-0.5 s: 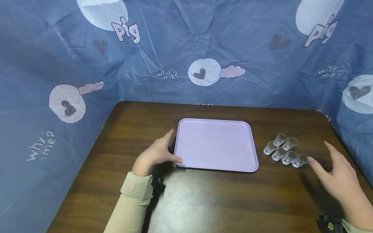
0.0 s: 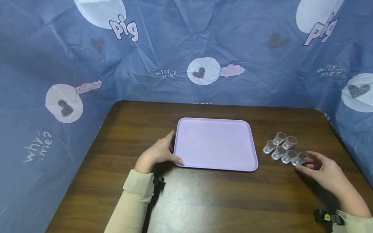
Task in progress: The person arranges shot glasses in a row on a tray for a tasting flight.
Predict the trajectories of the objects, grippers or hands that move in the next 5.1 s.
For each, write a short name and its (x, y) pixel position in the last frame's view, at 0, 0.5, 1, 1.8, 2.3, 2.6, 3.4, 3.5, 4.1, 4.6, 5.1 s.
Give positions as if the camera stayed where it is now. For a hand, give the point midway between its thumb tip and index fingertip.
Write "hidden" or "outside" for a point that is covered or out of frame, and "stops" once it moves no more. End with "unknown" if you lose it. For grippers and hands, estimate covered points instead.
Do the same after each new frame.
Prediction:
clear shot glass: (300, 159) (300, 159) (300, 159) (306, 155) (302, 146) (284, 142) (235, 138) (230, 138) (204, 138) (190, 138) (188, 137)
right hand: (293, 156) (290, 156) (289, 157) (296, 153) (292, 144) (275, 141) (228, 139) (224, 139) (200, 139) (187, 138) (185, 139)

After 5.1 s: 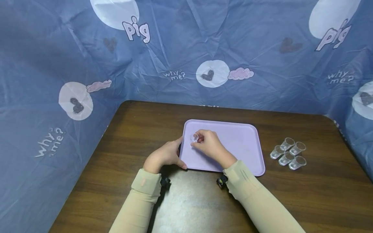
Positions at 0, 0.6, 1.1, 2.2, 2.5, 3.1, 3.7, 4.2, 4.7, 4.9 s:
right hand: (191, 140) (193, 140) (204, 137) (261, 135) (279, 141) (303, 154) (296, 159) (288, 161) stops

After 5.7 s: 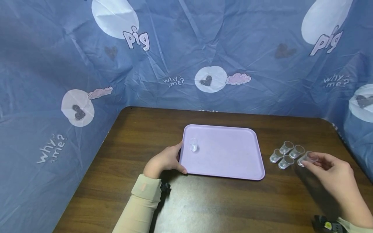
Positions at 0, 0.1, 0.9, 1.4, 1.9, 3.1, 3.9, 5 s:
clear shot glass: (307, 159) (306, 158) (281, 147) (263, 142) (245, 141) (211, 144) (205, 145) (205, 146)
right hand: (297, 156) (296, 155) (272, 145) (255, 141) (238, 141) (207, 144) (202, 145) (206, 144)

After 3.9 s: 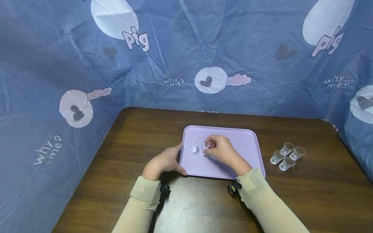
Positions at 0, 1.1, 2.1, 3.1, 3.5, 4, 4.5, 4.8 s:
right hand: (202, 146) (206, 145) (238, 140) (271, 146) (279, 150) (283, 155) (280, 160) (279, 161)

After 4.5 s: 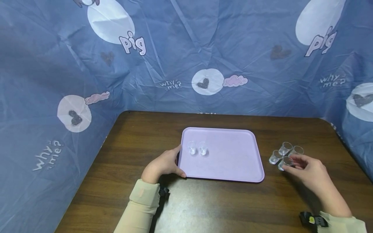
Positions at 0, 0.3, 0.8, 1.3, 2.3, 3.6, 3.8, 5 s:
clear shot glass: (285, 164) (285, 164) (286, 163) (288, 164) (286, 156) (252, 149) (245, 149) (218, 148)
right hand: (279, 159) (278, 161) (276, 162) (278, 161) (277, 154) (244, 149) (238, 149) (213, 147)

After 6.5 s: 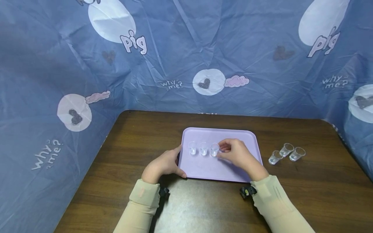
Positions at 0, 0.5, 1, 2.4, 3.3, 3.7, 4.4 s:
right hand: (214, 149) (223, 145) (232, 147) (267, 145) (271, 149) (270, 153) (267, 156)

